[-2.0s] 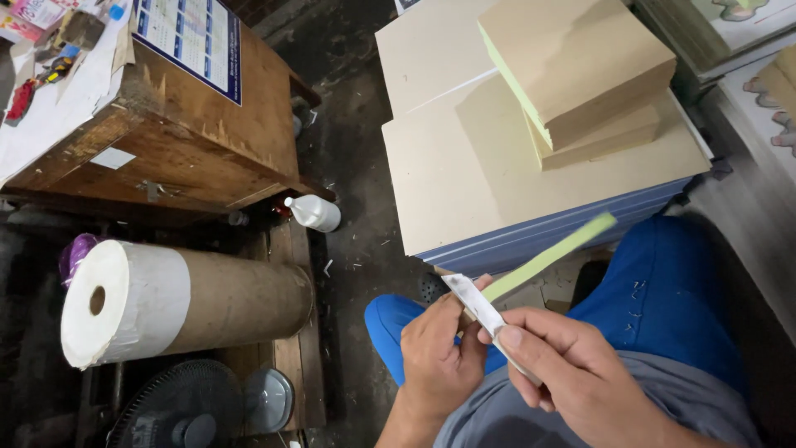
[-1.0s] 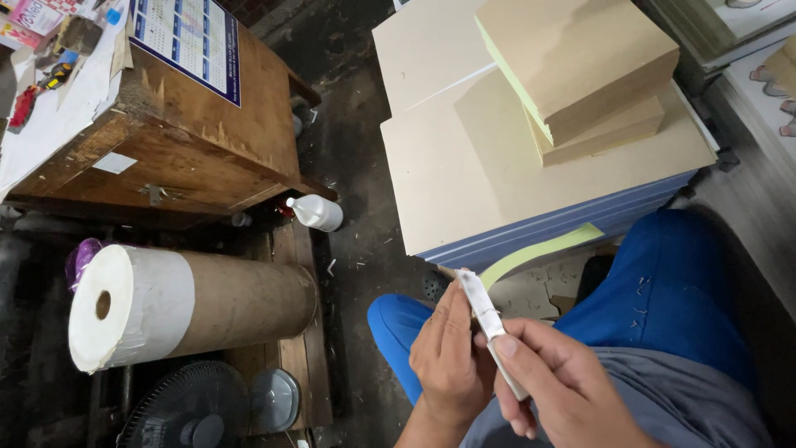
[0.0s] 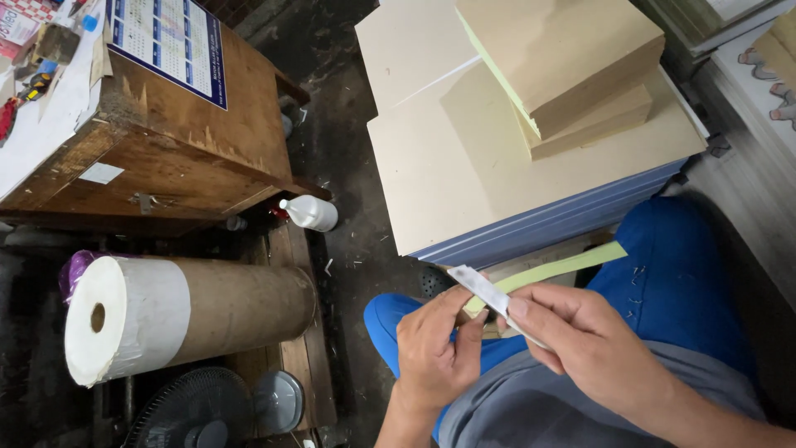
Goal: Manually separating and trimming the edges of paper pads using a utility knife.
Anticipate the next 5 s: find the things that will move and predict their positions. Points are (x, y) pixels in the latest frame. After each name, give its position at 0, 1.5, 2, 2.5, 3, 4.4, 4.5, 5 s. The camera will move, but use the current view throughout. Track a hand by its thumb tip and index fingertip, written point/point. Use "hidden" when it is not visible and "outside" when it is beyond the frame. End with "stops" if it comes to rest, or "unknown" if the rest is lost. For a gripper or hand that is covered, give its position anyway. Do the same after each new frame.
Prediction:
white-handled utility knife: (500, 302) (546, 298) (672, 362) outside outside hidden hidden (679, 297)
brown paper pad with green spine: (541, 273) (504, 269) (567, 269) outside outside outside outside hidden
brown paper pad with green spine: (557, 44) (557, 44) (557, 44) (557, 44) (557, 44) (557, 44) outside (605, 81)
left hand: (482, 308)/(476, 281) (492, 310)/(482, 276) (524, 224)/(522, 194) outside unknown
right hand: (519, 306)/(506, 326) (535, 305)/(538, 296) (663, 358)/(612, 332) outside outside outside outside (664, 325)/(667, 303)

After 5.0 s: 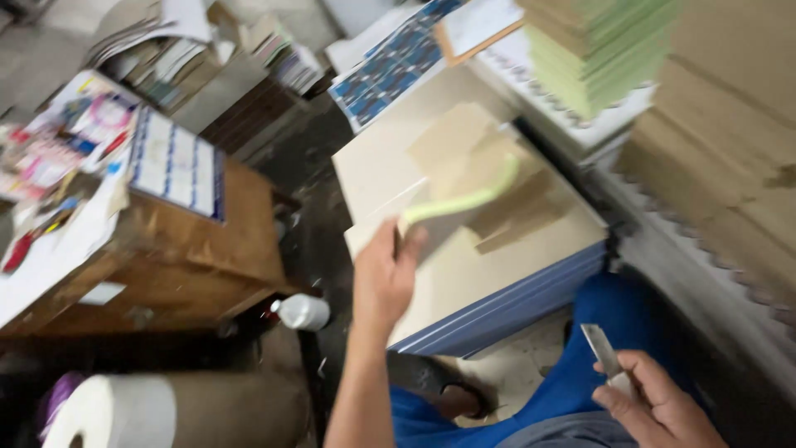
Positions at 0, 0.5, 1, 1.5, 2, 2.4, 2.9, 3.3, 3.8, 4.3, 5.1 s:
white-handled utility knife: (609, 363) (507, 353) (574, 326) (574, 360) (477, 431) (472, 445) outside outside outside outside (437, 417)
brown paper pad with green spine: (463, 212) (459, 324) (440, 402) (436, 391) (400, 380) (417, 383) (449, 380) (406, 371) (422, 376) (422, 367) (453, 380)
left hand: (423, 232)/(413, 218) (409, 343)/(401, 321) outside (403, 396)/(406, 374) (394, 424)/(384, 400) (411, 430)/(397, 404) (422, 447)/(417, 412) (401, 432)/(381, 399) (406, 431)/(381, 397) (426, 424)/(393, 397) (424, 426)/(412, 405)
right hand: (603, 394)/(603, 371) (516, 373)/(508, 372) (523, 351)/(545, 349) (534, 387)/(551, 387) outside outside outside outside outside outside (456, 421)/outside

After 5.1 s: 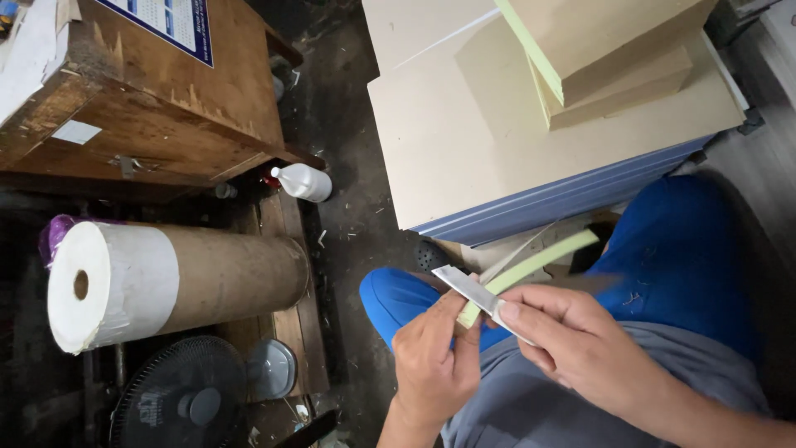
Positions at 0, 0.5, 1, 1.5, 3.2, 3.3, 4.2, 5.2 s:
white-handled utility knife: (486, 301) (483, 314) (528, 284) (639, 257) hidden hidden (661, 298) (653, 297)
brown paper pad with green spine: (529, 266) (514, 262) (507, 270) (526, 292) outside stops
brown paper pad with green spine: (603, 27) (603, 27) (603, 27) (603, 27) (603, 27) (603, 27) outside outside
left hand: (475, 310)/(467, 286) (468, 315)/(467, 283) (473, 313)/(467, 281) (484, 321)/(479, 290) (700, 83)/(686, 8) (665, 39)/outside (615, 62)/outside (614, 51)/outside
right hand: (510, 308)/(503, 336) (515, 328)/(503, 345) (511, 341)/(516, 294) (600, 288)/(606, 317) unknown

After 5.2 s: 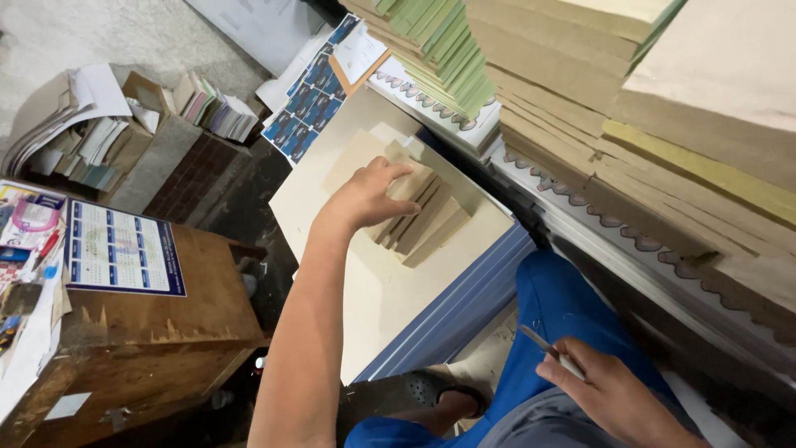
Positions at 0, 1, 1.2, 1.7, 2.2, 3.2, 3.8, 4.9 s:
white-handled utility knife: (555, 353) (452, 180) (455, 192) (478, 274) (448, 412) (414, 433) (447, 441) (440, 404)
brown paper pad with green spine: (373, 177) (379, 183) (377, 185) (359, 272) (386, 377) (388, 380) (369, 360) (416, 370)
left hand: (416, 213)/(412, 171) (400, 201)/(400, 172) (396, 176)/(387, 168) (340, 295)/(340, 284) (374, 413)/(364, 394) (405, 430)/(389, 399) (395, 411)/(360, 388) (426, 413)/(407, 394)
right hand: (535, 355)/(551, 366) (430, 194)/(438, 189) (442, 202)/(455, 192) (483, 297)/(475, 290) (467, 423)/(470, 428) (431, 443)/outside outside (454, 407)/(458, 426)

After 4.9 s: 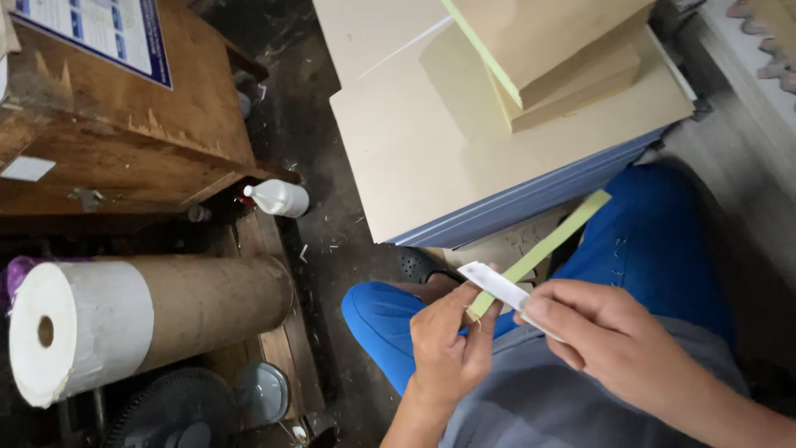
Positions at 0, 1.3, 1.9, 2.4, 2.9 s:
white-handled utility knife: (512, 296) (492, 300) (671, 237) (562, 269) (570, 251)
brown paper pad with green spine: (537, 255) (512, 252) (513, 299) (497, 247) (480, 260)
left hand: (495, 300)/(482, 274) (492, 309)/(490, 284) (481, 299)/(462, 257) (491, 284)/(462, 272) (473, 275)/(446, 268)
right hand: (536, 305)/(524, 323) (489, 322)/(488, 283) (624, 239)/(606, 249) (515, 286)/(517, 262) (527, 251)/(529, 250)

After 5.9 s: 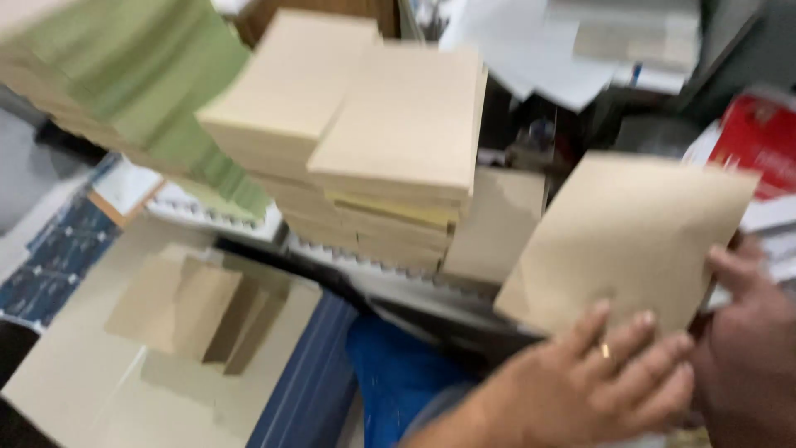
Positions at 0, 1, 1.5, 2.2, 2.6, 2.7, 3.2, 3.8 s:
white-handled utility knife: hidden hidden (417, 406) outside outside outside outside outside
brown paper pad with green spine: (628, 249) (491, 297) (491, 297) hidden hidden hidden hidden hidden
brown paper pad with green spine: (174, 305) (174, 305) (176, 307) outside outside outside outside outside
left hand: (661, 407)/(684, 370) (288, 332)/(256, 323) (212, 308)/(197, 286) outside outside outside outside outside
right hand: (706, 256)/(676, 221) (471, 359)/(479, 337) (419, 430)/(420, 419) outside outside outside outside outside

